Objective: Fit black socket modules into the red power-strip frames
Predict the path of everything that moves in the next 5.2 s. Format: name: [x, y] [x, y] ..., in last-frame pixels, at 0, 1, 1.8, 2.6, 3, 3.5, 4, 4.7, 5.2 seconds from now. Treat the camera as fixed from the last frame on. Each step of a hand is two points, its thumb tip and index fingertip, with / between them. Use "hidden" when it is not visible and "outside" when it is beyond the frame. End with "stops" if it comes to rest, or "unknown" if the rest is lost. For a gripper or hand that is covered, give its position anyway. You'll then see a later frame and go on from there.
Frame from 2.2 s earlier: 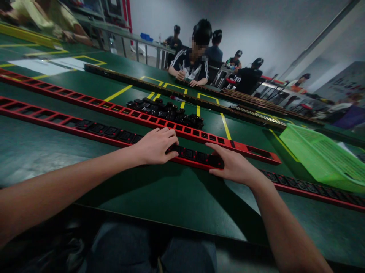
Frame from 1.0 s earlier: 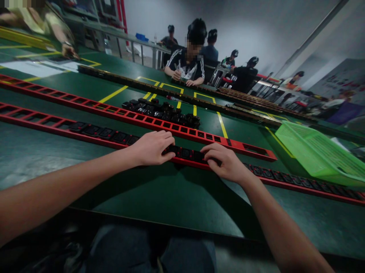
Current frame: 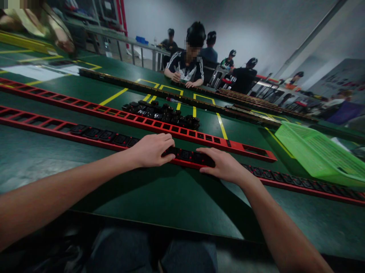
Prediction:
long red power-strip frame with black socket modules: [182, 156] [192, 158] [193, 159] [203, 160] [201, 161] [201, 160] [202, 161] [223, 164] [220, 165]
left hand: [174, 155]/[172, 149] [171, 155]/[171, 148] [169, 156]/[169, 149] [173, 156]/[175, 148] [169, 155]/[169, 148] [171, 156]/[176, 149] [176, 161]/[183, 156] [175, 157]/[179, 156] [174, 155]/[179, 154]
right hand: [201, 169]/[195, 150] [203, 163]/[198, 157] [197, 165]/[189, 163] [207, 169]/[199, 151] [206, 169]/[197, 153] [203, 167]/[194, 159] [196, 169]/[188, 159] [208, 168]/[201, 152] [202, 165]/[197, 163]

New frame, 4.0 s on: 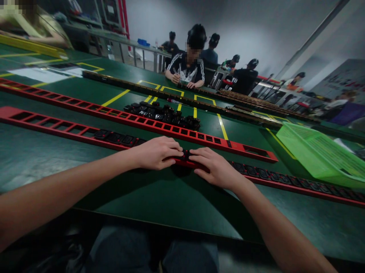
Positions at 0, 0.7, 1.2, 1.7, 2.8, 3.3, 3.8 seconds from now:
long red power-strip frame with black socket modules: [201, 162] [222, 164] [218, 165] [220, 166] [229, 173] [218, 179] [236, 189]
left hand: [175, 161]/[182, 157] [174, 157]/[178, 156] [174, 155]/[178, 154] [171, 152]/[175, 150] [164, 164]/[165, 155] [148, 166]/[151, 163] [164, 174]/[169, 167]
right hand: [196, 169]/[187, 160] [207, 169]/[201, 153] [201, 165]/[196, 163] [197, 167]/[191, 151] [204, 178]/[204, 164] [189, 185]/[195, 170] [204, 195]/[208, 177]

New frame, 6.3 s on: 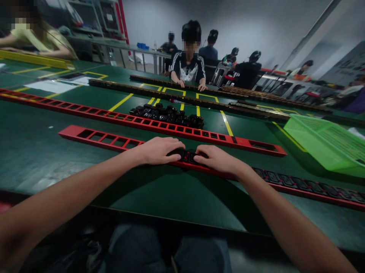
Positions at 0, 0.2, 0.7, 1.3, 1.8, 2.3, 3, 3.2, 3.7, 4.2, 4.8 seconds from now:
left hand: [180, 157]/[183, 151] [180, 158]/[184, 152] [180, 159]/[185, 153] [176, 152]/[176, 153] [173, 153]/[175, 152] [163, 150]/[168, 151] [169, 149]/[169, 152] [172, 150]/[168, 153] [173, 148]/[167, 152] [173, 146]/[164, 150] [169, 152]/[169, 151]

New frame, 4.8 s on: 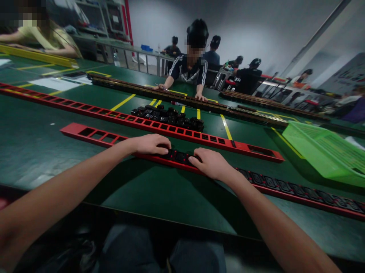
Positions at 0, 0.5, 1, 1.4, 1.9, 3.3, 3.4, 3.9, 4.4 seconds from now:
long red power-strip frame with black socket modules: [249, 179] [250, 180] [250, 180] [250, 181] [249, 180] [246, 179] [240, 177] [233, 176] [231, 175]
left hand: [169, 153]/[169, 152] [170, 155]/[170, 152] [174, 153]/[170, 154] [176, 154]/[172, 154] [174, 151]/[172, 154] [169, 165]/[173, 154] [163, 163]/[166, 153] [170, 154]/[166, 153] [180, 159]/[178, 156]
right hand: [189, 158]/[196, 162] [189, 158]/[196, 162] [189, 159]/[196, 162] [189, 158]/[196, 162] [189, 158]/[196, 162] [188, 161]/[192, 161] [187, 164]/[191, 160] [185, 166]/[189, 160] [185, 166]/[190, 161]

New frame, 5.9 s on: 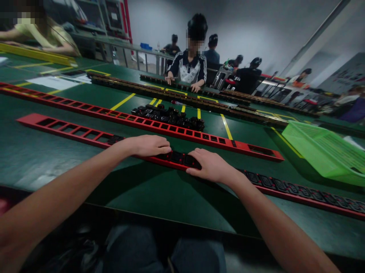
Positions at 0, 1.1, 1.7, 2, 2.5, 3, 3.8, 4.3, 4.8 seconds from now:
long red power-strip frame with black socket modules: [214, 169] [190, 164] [191, 163] [193, 163] [191, 164] [189, 162] [171, 158] [173, 159] [179, 160]
left hand: [171, 150]/[165, 153] [160, 159]/[161, 152] [162, 152]/[162, 153] [164, 153]/[161, 153] [172, 156]/[169, 156] [178, 154]/[175, 155] [162, 161]/[162, 153] [167, 154]/[160, 153] [173, 157]/[169, 155]

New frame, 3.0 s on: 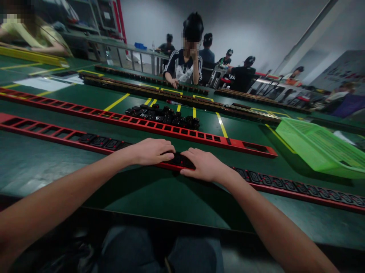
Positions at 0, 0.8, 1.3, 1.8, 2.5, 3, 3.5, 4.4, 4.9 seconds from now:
long red power-strip frame with black socket modules: [185, 162] [167, 159] [169, 160] [174, 160] [155, 154] [155, 154] [150, 152] [147, 151] [143, 150]
left hand: [173, 155]/[171, 156] [157, 161]/[157, 154] [162, 155]/[155, 154] [169, 158]/[165, 156] [147, 161]/[151, 150] [156, 151]/[151, 151] [170, 152]/[164, 153] [175, 168]/[177, 155] [158, 164]/[163, 153]

